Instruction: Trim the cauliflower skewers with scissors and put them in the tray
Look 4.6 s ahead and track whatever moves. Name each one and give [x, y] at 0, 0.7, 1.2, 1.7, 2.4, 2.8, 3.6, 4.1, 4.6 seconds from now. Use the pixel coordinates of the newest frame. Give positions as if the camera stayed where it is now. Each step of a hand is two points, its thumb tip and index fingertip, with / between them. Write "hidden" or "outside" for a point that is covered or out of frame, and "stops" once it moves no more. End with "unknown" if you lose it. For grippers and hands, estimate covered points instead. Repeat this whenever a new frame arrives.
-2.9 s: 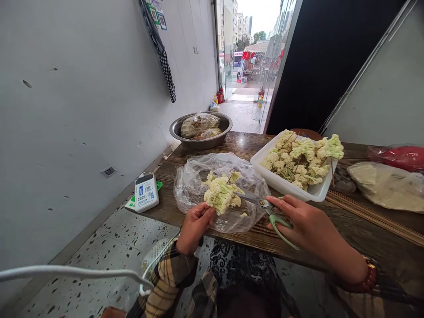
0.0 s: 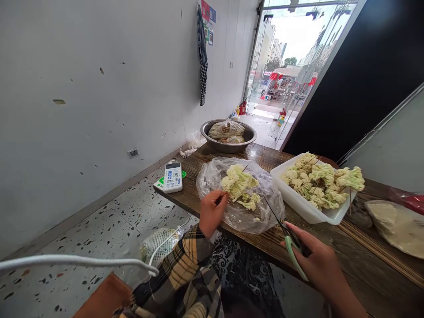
green-handled scissors: [286, 232] [296, 234] [296, 227] [299, 232] [306, 239] stops
cauliflower skewer: [237, 181] [216, 148] [250, 145] [226, 159] [226, 162] [227, 164] stops
cauliflower skewer: hidden hidden hidden hidden [327, 168] [338, 164] [255, 183] [261, 187] [263, 187]
left hand: [226, 195]/[228, 200] [218, 161]/[215, 165] [252, 155]/[246, 158] [225, 166]/[224, 169] [222, 169]/[219, 165] [219, 169]/[219, 165] [251, 209]/[250, 219] [262, 218]/[265, 215] [266, 212]/[263, 215]
right hand: [285, 243]/[283, 224] [300, 242]/[296, 226] [305, 239]/[299, 220] [316, 245]/[303, 229] [310, 172]/[311, 175] [319, 176]/[318, 187] [252, 221]/[251, 231] [253, 222]/[251, 234] [249, 222]/[248, 229]

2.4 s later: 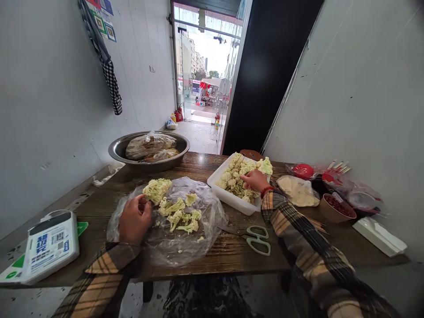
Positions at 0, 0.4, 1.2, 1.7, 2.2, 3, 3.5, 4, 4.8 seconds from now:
green-handled scissors: [248, 236] [248, 236] [248, 236] [248, 236] [248, 236] [248, 240] [258, 252] [223, 228] [221, 224]
cauliflower skewer: [249, 169] [252, 166] [185, 213] [191, 216] [195, 212] [188, 215] [186, 217] stops
left hand: [149, 203]/[146, 198] [145, 206]/[145, 200] [183, 250]/[187, 262] [195, 258]/[203, 246] [200, 245]/[202, 246] [187, 236]/[189, 240] [186, 238]/[187, 243] [185, 239]/[186, 246] [187, 239]/[187, 249]
right hand: [239, 175]/[241, 177] [243, 180]/[245, 189] [187, 264]/[190, 277] [188, 266]/[190, 281] [186, 265]/[188, 274] [256, 246]/[248, 235] [260, 259]/[257, 245] [228, 240]/[222, 221] [226, 236]/[221, 220]

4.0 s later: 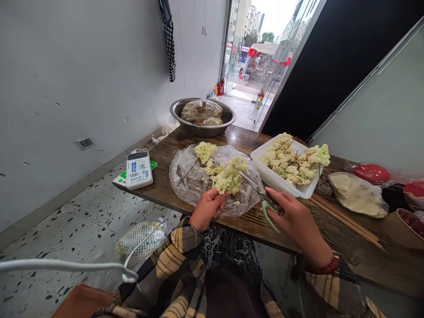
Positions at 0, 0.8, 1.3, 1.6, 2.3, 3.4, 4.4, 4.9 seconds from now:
green-handled scissors: [263, 195] [260, 192] [261, 191] [261, 191] [259, 189] [259, 187] [256, 187] [256, 184]
right hand: [268, 207]/[264, 189] [264, 203]/[261, 188] [266, 201]/[263, 186] [266, 201]/[264, 186] [264, 199]/[262, 183] [263, 197]/[261, 182] [260, 195]/[258, 182] [259, 193]/[258, 179]

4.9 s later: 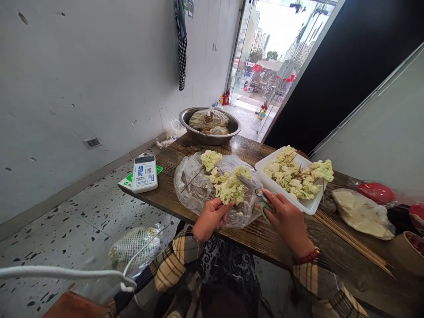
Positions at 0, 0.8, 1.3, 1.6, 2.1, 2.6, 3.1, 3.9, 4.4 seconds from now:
green-handled scissors: [260, 195] [261, 194] [259, 196] [264, 196] [263, 201] [267, 205] [266, 193] [266, 190] [262, 194]
right hand: [263, 205]/[262, 190] [266, 203]/[263, 188] [261, 204]/[260, 192] [264, 208]/[265, 193] [269, 213]/[266, 197] [274, 217]/[270, 200] [284, 200]/[271, 190] [285, 194]/[270, 186] [279, 200]/[267, 190]

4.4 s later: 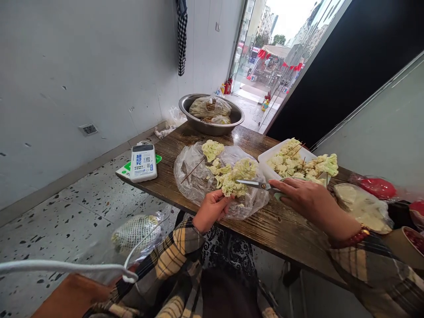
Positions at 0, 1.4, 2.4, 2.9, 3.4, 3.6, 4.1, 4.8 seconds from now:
green-handled scissors: [265, 186] [265, 186] [265, 186] [266, 186] [271, 195] [269, 195] [264, 193] [264, 194]
left hand: [235, 195]/[234, 201] [235, 197]/[230, 210] [235, 197]/[229, 208] [235, 198]/[230, 210] [234, 197]/[231, 206] [234, 197]/[231, 207] [232, 198]/[229, 208] [235, 197]/[232, 202]
right hand: [283, 193]/[271, 183] [285, 194]/[274, 186] [283, 195]/[274, 184] [286, 195]/[276, 186] [286, 203]/[276, 191] [285, 203]/[275, 192] [279, 204]/[273, 194] [281, 207]/[276, 197]

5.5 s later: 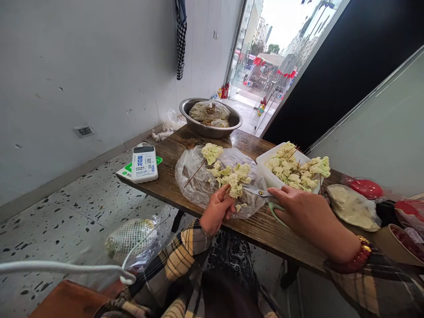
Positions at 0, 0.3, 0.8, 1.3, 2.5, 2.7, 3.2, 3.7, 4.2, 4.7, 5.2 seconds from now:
green-handled scissors: [264, 194] [262, 195] [261, 200] [258, 199] [259, 195] [257, 192] [256, 191] [258, 190] [266, 189] [255, 190] [272, 196]
left hand: [238, 196]/[237, 188] [237, 195]/[235, 195] [241, 200]/[235, 203] [242, 199]/[237, 202] [233, 197]/[231, 197] [232, 196]/[229, 196] [231, 195]/[227, 199] [230, 194]/[226, 197] [228, 193]/[223, 197] [232, 191]/[230, 190] [232, 192]/[232, 190]
right hand: [278, 206]/[273, 196] [275, 207]/[269, 196] [270, 212]/[263, 200] [265, 211]/[261, 197] [269, 207]/[262, 192] [268, 204]/[261, 190] [269, 201]/[261, 188] [268, 201]/[261, 189] [274, 200]/[269, 188] [259, 190]/[253, 188] [237, 182]/[234, 182]

